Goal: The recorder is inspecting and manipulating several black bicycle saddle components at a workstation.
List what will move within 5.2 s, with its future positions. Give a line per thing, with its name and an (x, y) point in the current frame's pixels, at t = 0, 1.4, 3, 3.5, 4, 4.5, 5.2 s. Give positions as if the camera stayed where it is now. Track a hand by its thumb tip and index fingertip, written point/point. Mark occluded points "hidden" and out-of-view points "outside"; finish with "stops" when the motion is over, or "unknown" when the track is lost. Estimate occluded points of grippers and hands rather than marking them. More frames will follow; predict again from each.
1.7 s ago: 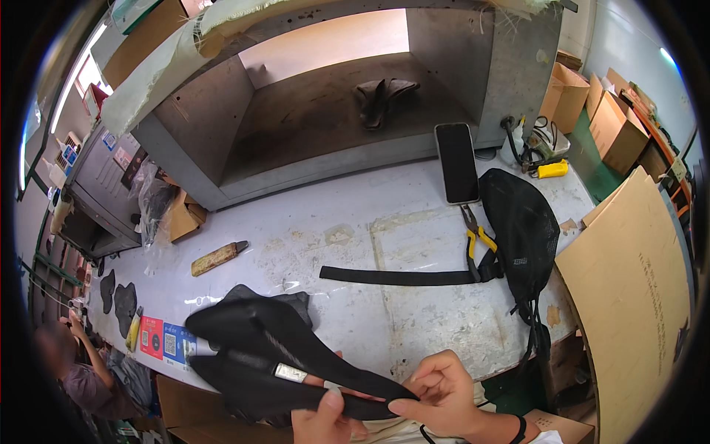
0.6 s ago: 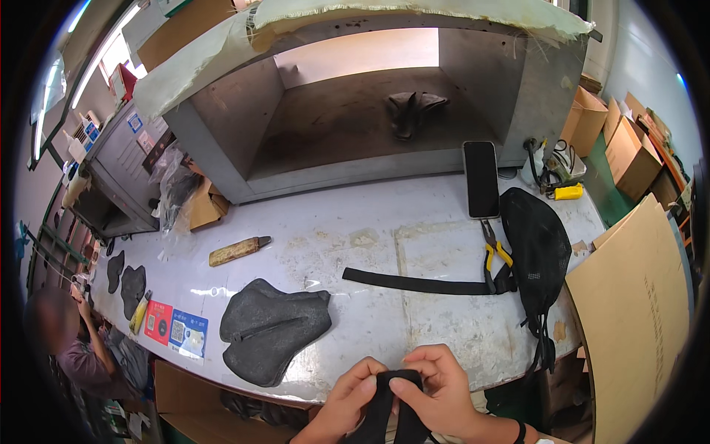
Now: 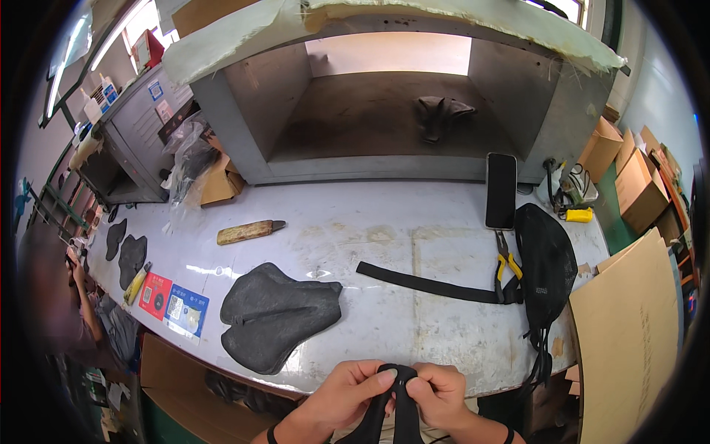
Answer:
black saddle pad with central slot: (390, 413) (358, 110) stops
black slotted saddle pad with white lettering: (443, 115) (417, 138) hidden hidden hidden hidden hidden
left hand: (389, 373)/(405, 381) (365, 390)/(359, 383) outside outside/(375, 432) (383, 423)/(392, 404) (385, 411)/(389, 396) (364, 397)/(366, 381)
right hand: (410, 386)/(407, 393) (451, 168)/(460, 162) outside (375, 443)/outside (405, 435)/(407, 433) (404, 431)/(395, 435) outside

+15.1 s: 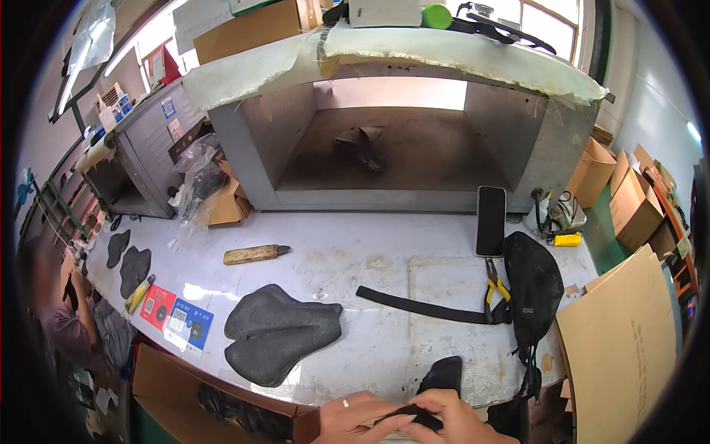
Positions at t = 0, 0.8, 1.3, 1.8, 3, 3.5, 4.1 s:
black slotted saddle pad with white lettering: (429, 400) (429, 397) (405, 423) (400, 417) (419, 393) (411, 386) (456, 382)
left hand: (413, 419)/(401, 411) (386, 389)/(389, 398) (382, 388)/(393, 407) (383, 385)/(388, 392) (398, 386)/(415, 399) (412, 394)/(412, 384) (397, 391)/(417, 395)
right hand: (408, 424)/(421, 398) (417, 411)/(409, 395) (410, 406)/(403, 375) (412, 399)/(398, 362) (434, 375)/(447, 329) (423, 360)/(423, 334) (540, 326)/(484, 336)

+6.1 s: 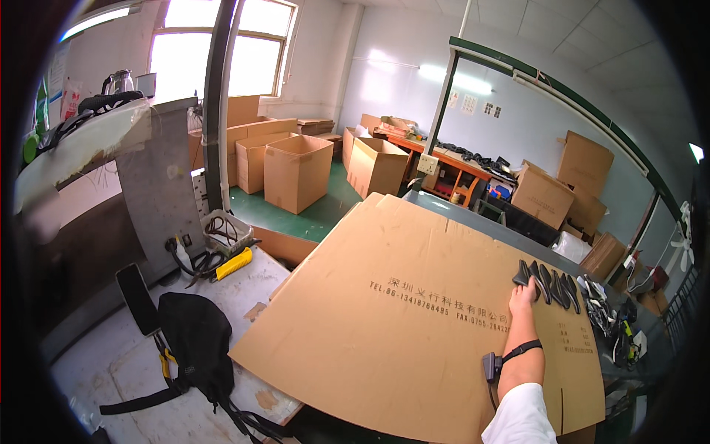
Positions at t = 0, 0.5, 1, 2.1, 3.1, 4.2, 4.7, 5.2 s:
glossy black split saddle shell: (524, 277) (451, 241) outside hidden hidden hidden hidden hidden
right hand: (531, 278)/(523, 282) (490, 250)/(497, 237) outside/(128, 426) unknown

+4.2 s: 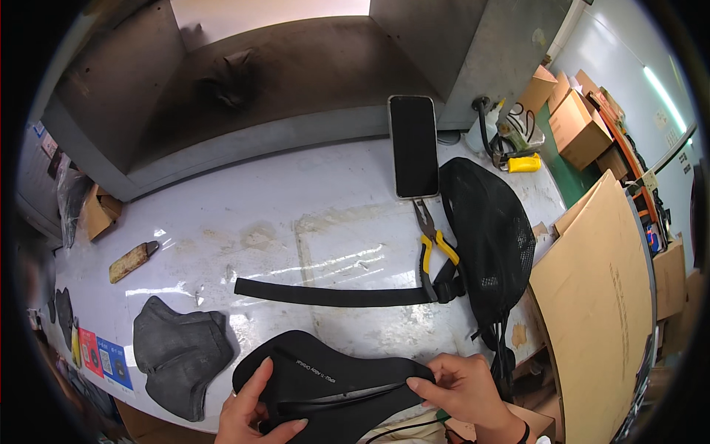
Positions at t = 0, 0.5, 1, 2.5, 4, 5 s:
black slotted saddle pad with white lettering: (327, 391) (323, 390) (271, 401) (416, 411) (466, 378) (466, 387)
glossy black split saddle shell: hidden hidden (264, 428) outside outside (504, 408)
left hand: (298, 422)/(273, 363) (296, 413)/(256, 360) (213, 415)/(198, 384) outside/(310, 443) outside outside
right hand: (413, 382)/(427, 386) (407, 382)/(422, 381) (408, 420)/(394, 415) (384, 416)/(363, 398) outside/(378, 442) (428, 434)/(418, 435)

